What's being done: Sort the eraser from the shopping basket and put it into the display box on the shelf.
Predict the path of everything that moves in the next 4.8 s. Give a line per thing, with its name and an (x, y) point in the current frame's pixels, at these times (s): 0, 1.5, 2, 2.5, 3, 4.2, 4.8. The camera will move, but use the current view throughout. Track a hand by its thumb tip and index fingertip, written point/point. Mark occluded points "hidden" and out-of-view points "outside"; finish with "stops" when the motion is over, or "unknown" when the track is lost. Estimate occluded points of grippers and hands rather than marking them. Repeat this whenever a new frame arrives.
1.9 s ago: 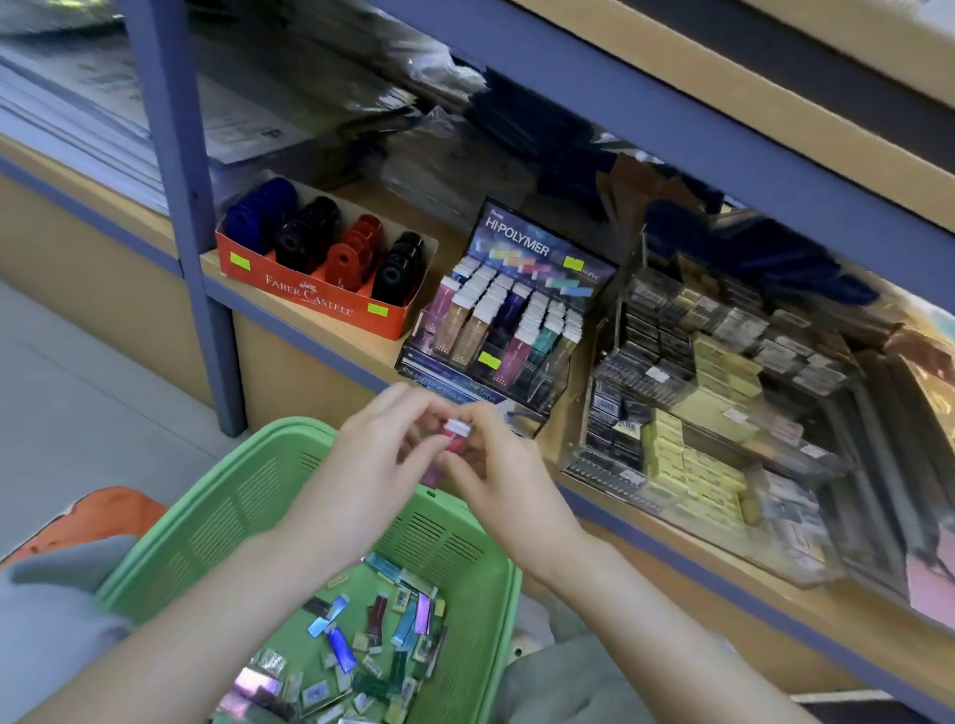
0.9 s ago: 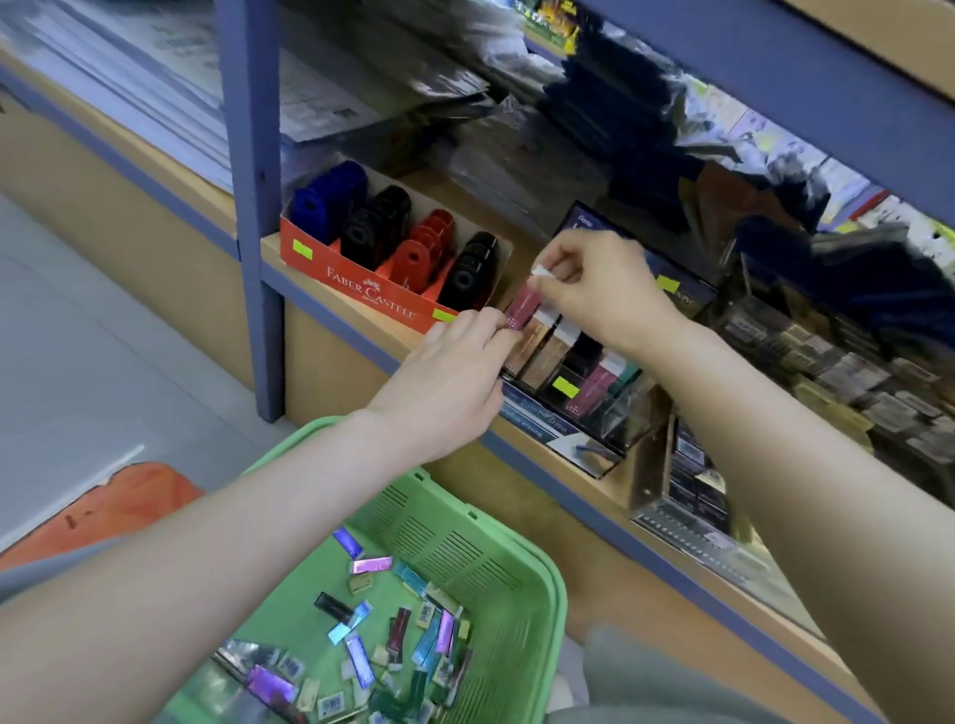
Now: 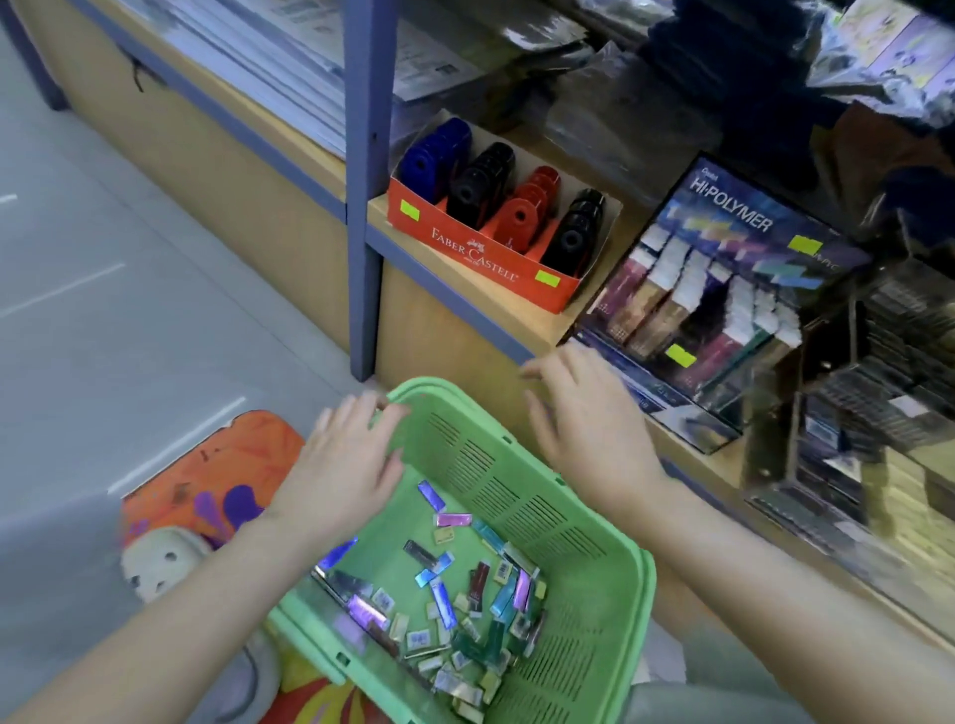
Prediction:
pink slim eraser: hidden hidden (377, 574) (377, 532) (343, 537) (367, 537) (346, 534)
purple slim eraser: (443, 603) (443, 603) (443, 603) (443, 603) (443, 603) (401, 527) (376, 547)
small yellow eraser: hidden hidden hidden hidden hidden (383, 532) (361, 535)
left hand: (396, 452)/(402, 419) (286, 498)/(291, 475) (357, 525)/(378, 532) (395, 511)/(406, 529) (344, 505)/(371, 520) (404, 520)/(398, 531) (386, 530)/(374, 526)
right hand: (534, 398)/(530, 378) (338, 620)/(340, 617) (376, 546)/(372, 542) (386, 558)/(378, 546) (435, 623)/(450, 583) (398, 538)/(384, 528) (432, 668)/(438, 607)

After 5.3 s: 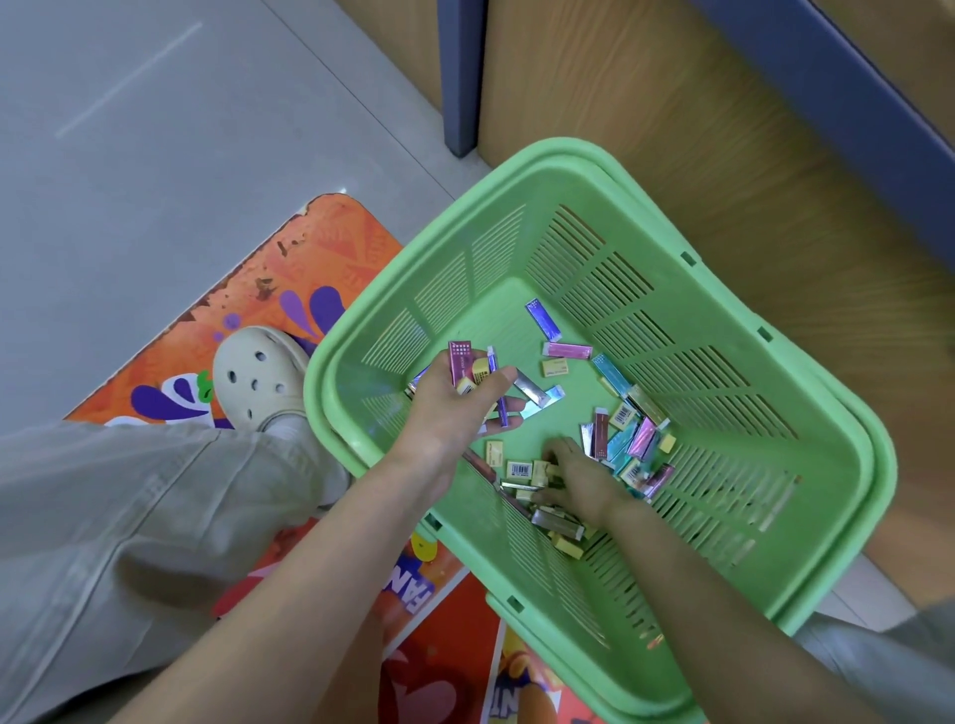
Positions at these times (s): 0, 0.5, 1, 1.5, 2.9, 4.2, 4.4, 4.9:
pink slim eraser: (461, 364) (460, 377) (493, 407) (787, 568) outside hidden hidden hidden
purple slim eraser: (497, 387) (495, 400) (540, 428) (839, 580) outside outside outside outside
small yellow eraser: hidden (531, 468) (597, 390) outside outside hidden hidden hidden
small yellow eraser: (480, 369) (479, 382) (519, 408) (843, 583) outside hidden hidden hidden
left hand: (514, 366)/(495, 358) (516, 383)/(495, 373) (578, 410)/(554, 402) outside/(947, 578) unknown
right hand: (536, 494)/(544, 460) (528, 475)/(527, 453) (603, 384)/(590, 370) outside outside unknown

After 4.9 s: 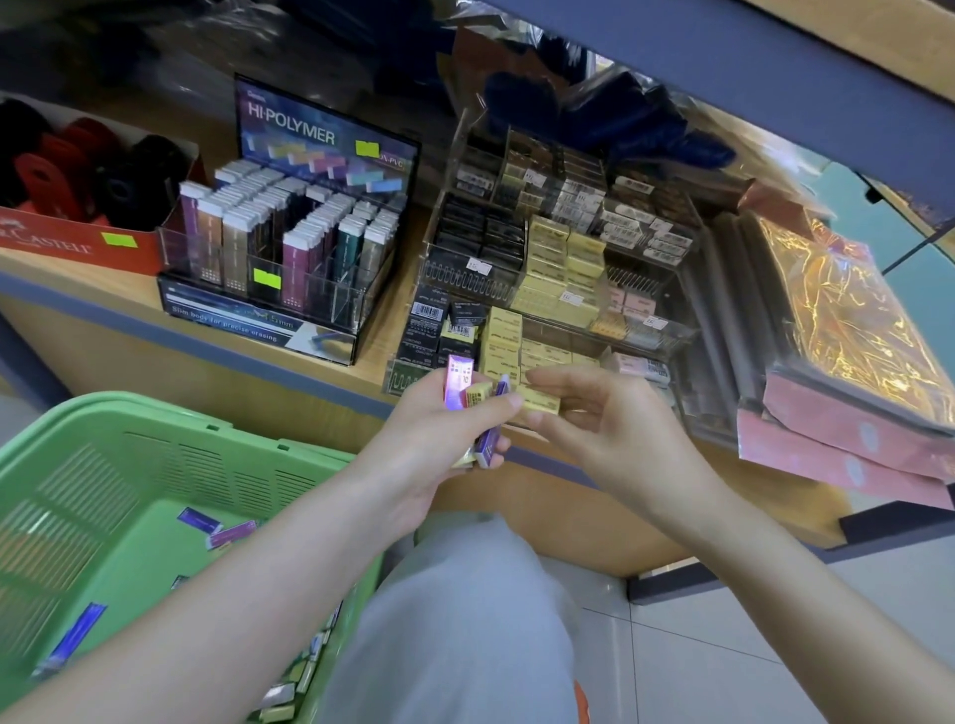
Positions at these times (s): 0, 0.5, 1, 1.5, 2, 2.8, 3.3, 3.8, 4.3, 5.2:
pink slim eraser: (458, 384) (437, 393) (433, 390) (435, 396) (335, 377) (13, 329) outside (8, 303) (31, 296) (60, 309)
purple slim eraser: (491, 422) (471, 430) (466, 425) (481, 421) (409, 412) (175, 192) (259, 134) (303, 186) (310, 206) (242, 205)
small yellow eraser: (537, 399) (593, 393) (584, 394) hidden hidden hidden hidden hidden hidden hidden
small yellow eraser: (477, 393) (457, 401) (452, 398) (460, 396) (368, 382) (83, 326) (59, 297) (74, 301) (92, 293) (134, 313)
small yellow eraser: (466, 457) (443, 467) (440, 461) (444, 461) (353, 455) (44, 405) (27, 380) (44, 378) (60, 366) (78, 385)
left hand: (526, 393)/(511, 386) (502, 400)/(490, 391) (492, 391)/(487, 391) (490, 400)/(499, 394) (406, 389)/(395, 367) (70, 301)/(100, 313) (43, 271)/(74, 286) (62, 274)/(88, 290) (77, 266)/(101, 279) (127, 282)/(152, 306)
right hand: (521, 411)/(517, 365) (591, 402)/(584, 374) (585, 394)/(575, 384) (471, 428)/(470, 376) (432, 381)/(433, 372) (188, 164)/(179, 148) (268, 89)/(269, 87) (312, 161)/(308, 158) (312, 187)/(316, 177) (81, 344)/(109, 291)

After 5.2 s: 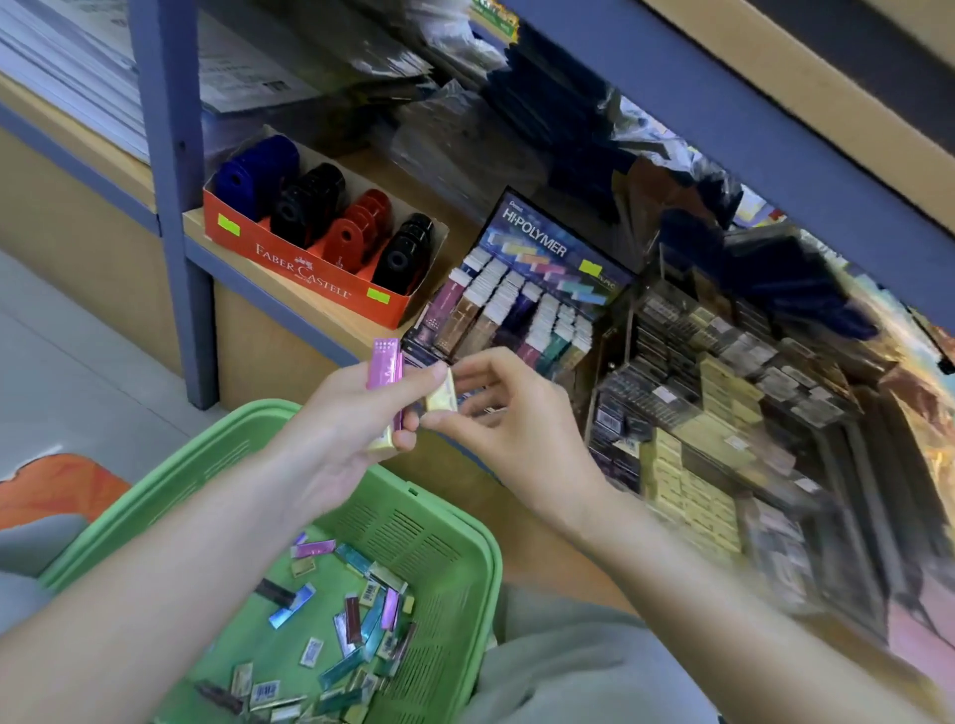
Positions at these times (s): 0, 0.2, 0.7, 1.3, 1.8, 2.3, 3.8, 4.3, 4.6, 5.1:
pink slim eraser: (385, 372) (400, 398) (531, 472) (603, 511) (598, 519) (604, 522) (575, 502) (586, 501) (592, 504) (600, 514)
pink slim eraser: hidden hidden hidden hidden hidden hidden (580, 564) (579, 548) (578, 544) (569, 524)
small yellow eraser: (440, 391) (462, 416) (667, 483) (742, 547) (740, 559) (740, 557) hidden hidden hidden hidden
small yellow eraser: (380, 439) (391, 470) (516, 543) (587, 577) (582, 586) (588, 589) (705, 508) (701, 486) (695, 486) hidden
left hand: (449, 367)/(443, 383) (467, 404)/(457, 416) (599, 482)/(583, 491) (668, 528)/(651, 534) (661, 544)/(647, 541) (668, 549)/(656, 546) (600, 493)/(621, 506) (611, 505)/(620, 498) (621, 512)/(622, 500) (623, 521)/(617, 517)
right hand: (416, 416)/(444, 376) (450, 435)/(450, 401) (659, 498)/(668, 470) (748, 557)/(735, 545) (771, 575)/(749, 575) (776, 573)/(739, 549) (706, 516)/(702, 488) (695, 479)/(705, 467) (692, 476)/(701, 478) (625, 497)/(612, 468)

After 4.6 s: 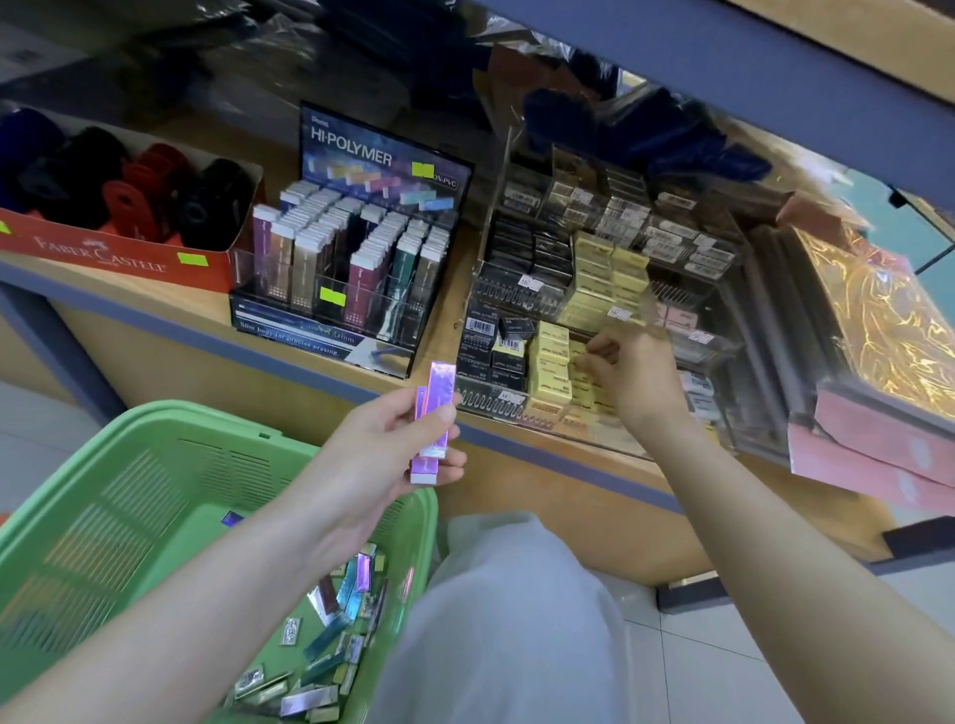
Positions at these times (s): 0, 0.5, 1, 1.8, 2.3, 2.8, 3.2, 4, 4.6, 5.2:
pink slim eraser: (439, 406) (439, 412) (434, 287) (260, 244) (252, 248) (252, 248) (252, 248) hidden hidden hidden
pink slim eraser: (424, 448) (396, 429) (275, 411) (116, 316) (112, 317) (161, 374) (303, 316) (243, 250) (248, 226) hidden
left hand: (457, 404)/(468, 393) (449, 410)/(453, 409) (288, 392)/(312, 395) (134, 294)/(134, 301) (125, 309)/(99, 296) (190, 378)/(159, 368) (239, 312)/(254, 270) (183, 295)/(187, 234) (96, 393)/(107, 358) (1, 589)/outside
right hand: (580, 357)/(588, 355) (449, 386)/(438, 362) (446, 275)/(440, 262) (254, 226)/(254, 214) (226, 205)/(203, 181) (169, 407)/(166, 391) (309, 295)/(300, 283) (243, 231)/(239, 218) (222, 315)/(206, 293) (241, 647)/(240, 614)

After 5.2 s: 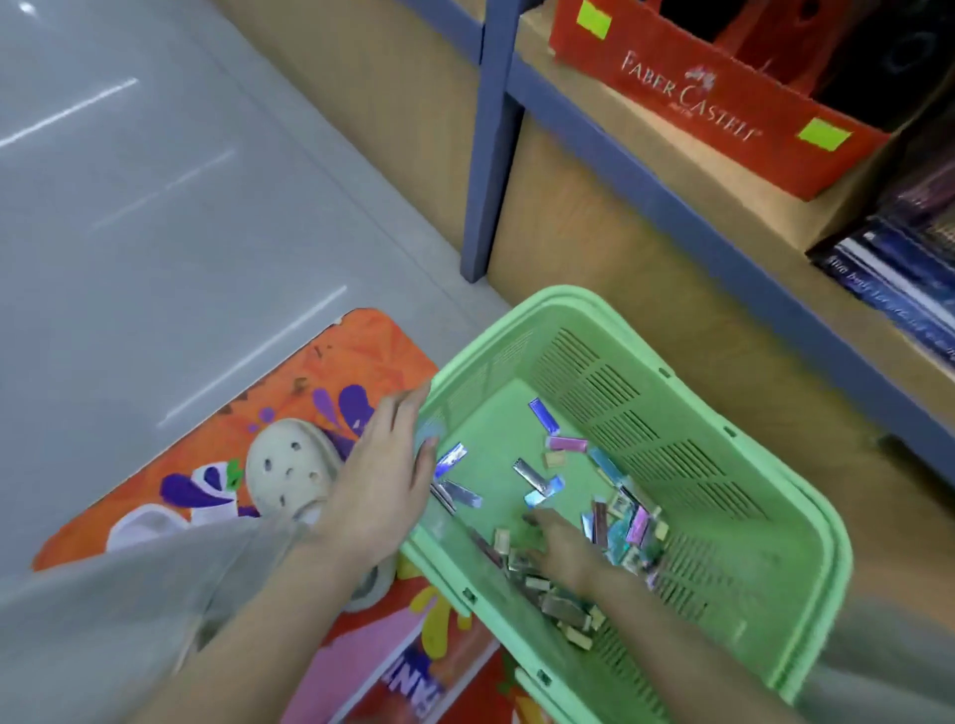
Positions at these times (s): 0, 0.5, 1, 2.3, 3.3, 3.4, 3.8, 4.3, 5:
handful of pink and yellow erasers: (498, 546) (476, 546) (483, 555) (500, 516) (512, 492) (512, 486) (530, 480) (533, 487) (524, 500)
gold slim eraser: hidden hidden hidden hidden (590, 506) (582, 494) (543, 466) (550, 473) (544, 485)
left hand: (434, 434)/(428, 376) (431, 435)/(418, 388) (417, 439)/(411, 391) (504, 476)/(511, 467) (523, 468)/(523, 465) (518, 464)/(520, 465) (528, 438)/(546, 451) (548, 436)/(559, 445) (545, 448)/(552, 454)
right hand: (526, 549)/(524, 514) (466, 544)/(478, 548) (473, 553)/(473, 548) (579, 529)/(622, 504) (573, 513)/(587, 503) (566, 499)/(576, 490) (545, 478)/(534, 449) (580, 507)/(578, 497) (582, 643)/(578, 588)

